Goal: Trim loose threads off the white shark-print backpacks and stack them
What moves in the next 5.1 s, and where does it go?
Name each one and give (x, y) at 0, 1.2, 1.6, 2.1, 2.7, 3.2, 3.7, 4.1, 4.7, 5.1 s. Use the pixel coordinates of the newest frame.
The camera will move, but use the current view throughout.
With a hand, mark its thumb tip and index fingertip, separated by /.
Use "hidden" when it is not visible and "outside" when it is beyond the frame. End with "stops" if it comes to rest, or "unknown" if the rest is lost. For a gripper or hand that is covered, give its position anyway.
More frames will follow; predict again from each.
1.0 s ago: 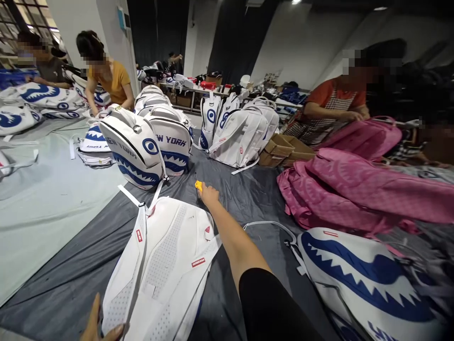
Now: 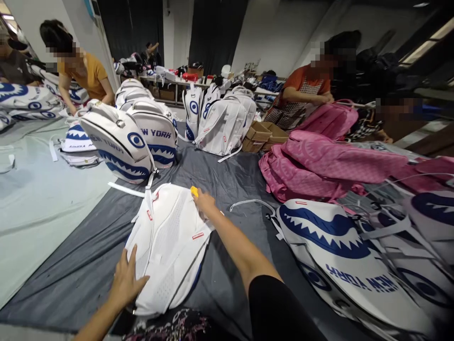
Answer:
white shark-print backpack: (169, 248) (201, 247) (195, 248) (197, 244) (201, 244) (194, 246) (195, 241) (198, 237) (200, 241) (203, 241)
orange air blow gun: (195, 192) (240, 228) (213, 238) (212, 263) (190, 256) (187, 261) (180, 262) (199, 249) (228, 270) (228, 277)
left hand: (145, 268)/(135, 244) (163, 260)/(172, 265) (163, 259)/(174, 265) (167, 260)/(178, 267) (175, 264)/(184, 270) (179, 262)/(183, 274) (181, 265)/(183, 274) (177, 262)/(184, 268) (170, 262)/(183, 267) (185, 273)/(183, 269)
right hand: (194, 194)/(200, 188) (239, 230)/(241, 234) (210, 252)/(222, 254) (212, 270)/(218, 273) (192, 271)/(191, 261) (190, 275)/(187, 260) (187, 276)/(182, 264) (190, 262)/(193, 253) (227, 287)/(240, 292) (227, 286)/(234, 291)

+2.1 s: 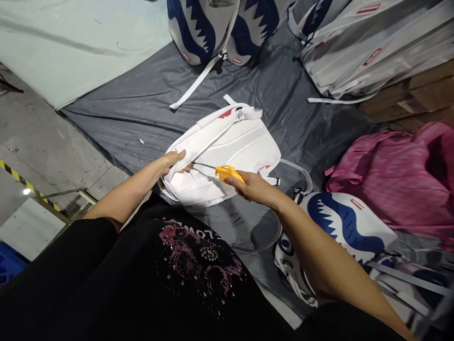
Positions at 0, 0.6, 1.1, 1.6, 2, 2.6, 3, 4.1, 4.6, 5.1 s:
white shark-print backpack: (220, 156) (225, 157) (218, 154) (221, 151) (226, 150) (225, 155) (228, 156) (234, 151) (235, 149) (239, 147)
orange air blow gun: (228, 173) (210, 158) (203, 162) (196, 159) (220, 161) (240, 185) (234, 190) (171, 208) stops
left hand: (186, 151)/(192, 162) (192, 158)/(197, 166) (196, 158)/(194, 168) (196, 162)/(194, 168) (193, 157)/(196, 166) (188, 154)/(196, 166) (196, 168)/(196, 165) (205, 164)/(203, 172) (206, 164)/(200, 173) (205, 163)/(202, 170)
right hand: (225, 177)/(227, 184) (204, 169)/(208, 163) (199, 172)/(202, 162) (196, 171)/(197, 163) (205, 164)/(210, 161) (230, 194)/(236, 204) (229, 194)/(231, 201) (205, 174)/(203, 177) (206, 172)/(203, 178) (208, 171)/(206, 176)

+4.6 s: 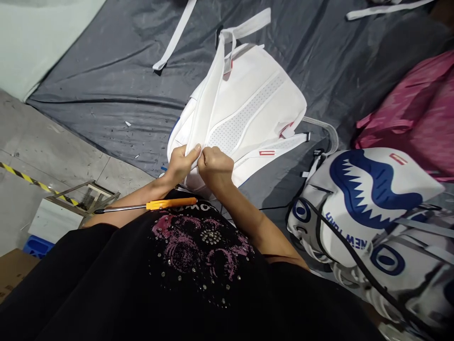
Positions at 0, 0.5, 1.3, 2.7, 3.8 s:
white shark-print backpack: (238, 116) (243, 112) hidden (242, 139) (234, 131)
orange air blow gun: (167, 204) (167, 204) (223, 166) (283, 208) (227, 195)
right hand: (204, 152)/(202, 159) (207, 150)/(205, 156) (225, 190)/(211, 189) (291, 216)/(286, 214) (223, 204)/(227, 204)

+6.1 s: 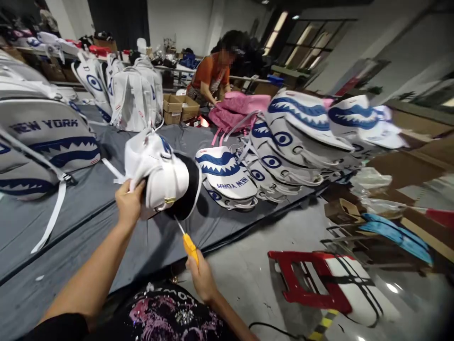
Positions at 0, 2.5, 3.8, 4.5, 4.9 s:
white shark-print backpack: (160, 175) (152, 198) (165, 195) (162, 193) (168, 194)
orange air blow gun: hidden (190, 245) (186, 224) (191, 214) (190, 202)
left hand: (147, 184)/(146, 183) (161, 190)/(155, 197) (163, 190)/(156, 196) (168, 195)/(167, 195) (184, 223)/(185, 224)

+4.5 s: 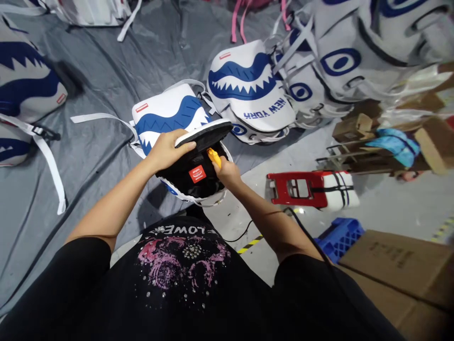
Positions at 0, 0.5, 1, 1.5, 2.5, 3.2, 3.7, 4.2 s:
white shark-print backpack: (183, 142) (184, 139) (182, 142) (184, 140) (207, 136) (180, 136) (178, 139) (176, 140)
orange air blow gun: (214, 158) (213, 144) (214, 142) (210, 142) hidden hidden (196, 172) (196, 172)
left hand: (195, 144)/(190, 143) (215, 174)/(215, 174) (213, 192)/(209, 191) (218, 198)/(219, 194) (225, 143)/(210, 150) (195, 154)/(197, 143) (195, 164)/(194, 149) (195, 164)/(193, 149)
right hand: (212, 162)/(217, 160) (216, 151)/(222, 145) (208, 142)/(226, 138) (211, 150)/(219, 141) unknown

